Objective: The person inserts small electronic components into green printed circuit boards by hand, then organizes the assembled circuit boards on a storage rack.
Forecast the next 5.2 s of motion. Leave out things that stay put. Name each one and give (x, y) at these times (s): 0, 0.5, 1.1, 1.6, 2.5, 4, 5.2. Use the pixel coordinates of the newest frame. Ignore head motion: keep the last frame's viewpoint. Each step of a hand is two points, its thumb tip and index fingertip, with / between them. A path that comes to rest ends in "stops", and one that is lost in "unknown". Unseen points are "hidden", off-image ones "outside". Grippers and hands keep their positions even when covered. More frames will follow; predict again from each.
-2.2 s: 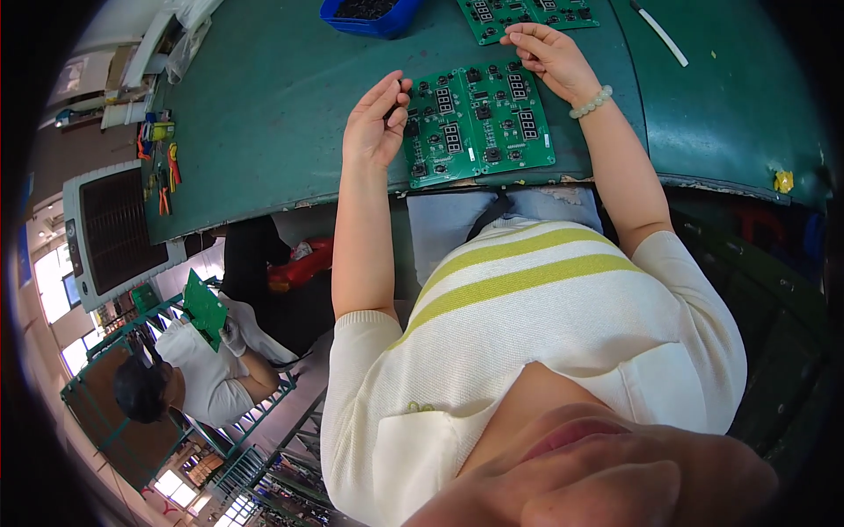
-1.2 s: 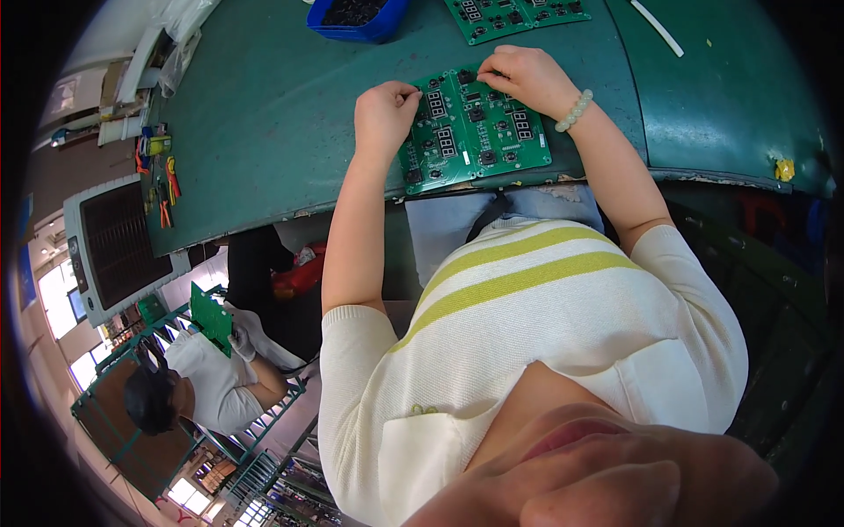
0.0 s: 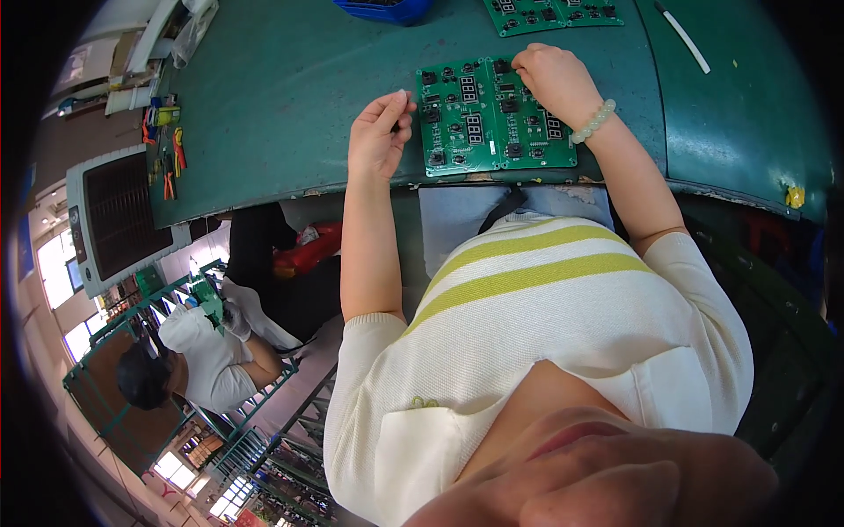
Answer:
handful of small black button caps: (396, 126) hidden hidden hidden (402, 110) hidden hidden
handful of small black button caps: hidden (575, 41) (574, 58) (576, 59) hidden hidden hidden
left hand: (402, 94)/(411, 95) (451, 116)/(438, 109) (444, 110)/(439, 105) (447, 111)/(440, 107) (397, 79)/(412, 73) (454, 109)/(448, 104) (453, 114)/(451, 109)
right hand: (526, 71)/(525, 69) (577, 35)/(563, 20) (577, 36)/(561, 32) (577, 39)/(560, 27) (574, 67)/(563, 58) (563, 75)/(555, 68) (558, 98)/(559, 94)

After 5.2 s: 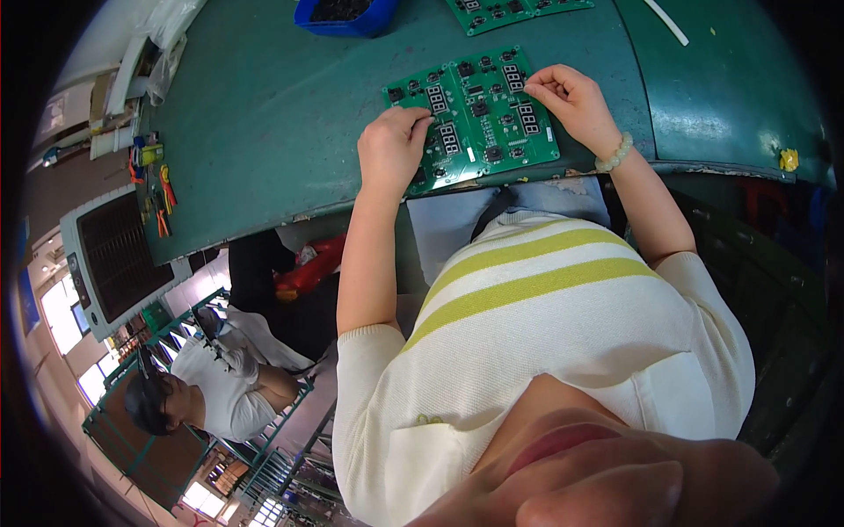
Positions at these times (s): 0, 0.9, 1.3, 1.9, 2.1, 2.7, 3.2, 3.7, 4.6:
handful of small black button caps: hidden (350, 144) (371, 145) hidden hidden hidden hidden hidden hidden
left hand: (428, 124)/(426, 119) (345, 124)/(348, 110) (356, 117)/(375, 115) (546, 132)/(530, 116) (517, 107)/(507, 108) (399, 75)/(417, 78) (420, 80)/(424, 78) (421, 95)/(414, 93) (445, 92)/(441, 88)
right hand: (534, 93)/(535, 88) (581, 70)/(564, 56) (569, 68)/(552, 64) (527, 94)/(518, 115) (523, 91)/(509, 108) (561, 52)/(539, 47) (576, 52)/(560, 47) (547, 75)/(543, 70) (532, 85)/(531, 74)

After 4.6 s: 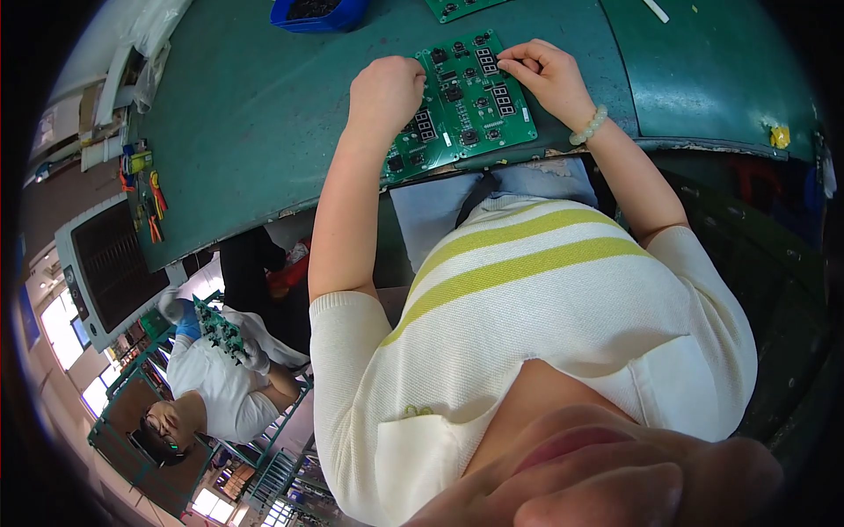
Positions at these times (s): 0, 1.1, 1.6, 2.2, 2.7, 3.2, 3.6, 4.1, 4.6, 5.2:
handful of small black button caps: hidden hidden (516, 55) hidden hidden (494, 65) (503, 59) (514, 53) (526, 47) hidden
left hand: (421, 79)/(416, 75) (378, 66)/(391, 59) (398, 71)/(407, 66) (425, 85)/(427, 81) (428, 89)/(430, 82) (421, 85)/(419, 87) (396, 78)/(403, 69) (400, 81)/(409, 78) (428, 96)/(429, 88) (430, 99)/(432, 90)
right hand: (508, 67)/(506, 56) (545, 40)/(528, 35) (525, 50)/(508, 48) (490, 60)/(487, 58) (495, 66)/(490, 59) (478, 80)/(482, 67) (482, 83)/(485, 74) (484, 79)/(493, 77) (525, 45)/(512, 41) (495, 65)/(487, 62)

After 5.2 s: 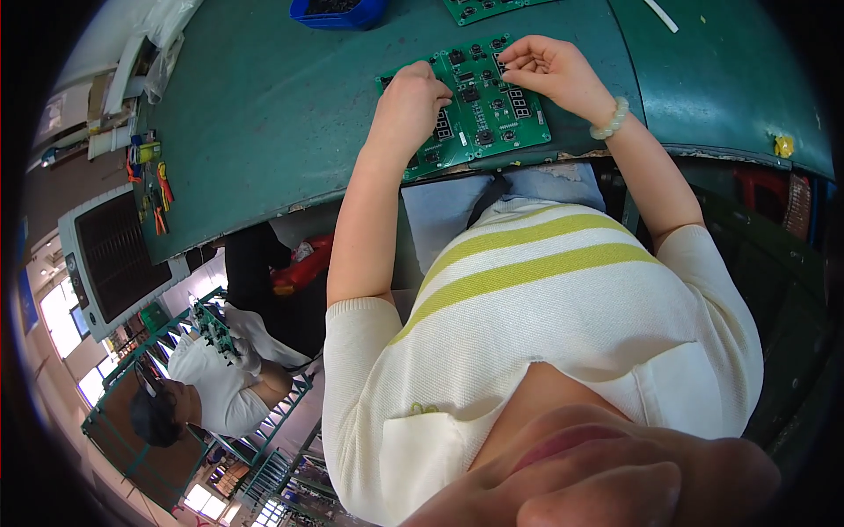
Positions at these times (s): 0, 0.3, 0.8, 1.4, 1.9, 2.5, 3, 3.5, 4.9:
left hand: (445, 99)/(448, 91) (398, 84)/(405, 72) (401, 121)/(403, 114) (409, 133)/(411, 128) (422, 142)/(419, 134) (422, 139)/(419, 136) (386, 118)/(386, 104) (417, 112)/(420, 117) (433, 139)/(436, 133)
right hand: (512, 69)/(503, 65) (495, 84)/(487, 77) (497, 80)/(488, 75) (566, 47)/(558, 27) (578, 46)/(557, 43) (519, 112)/(514, 104) (514, 112)/(517, 106) (453, 135)/(458, 115) (508, 112)/(510, 109)

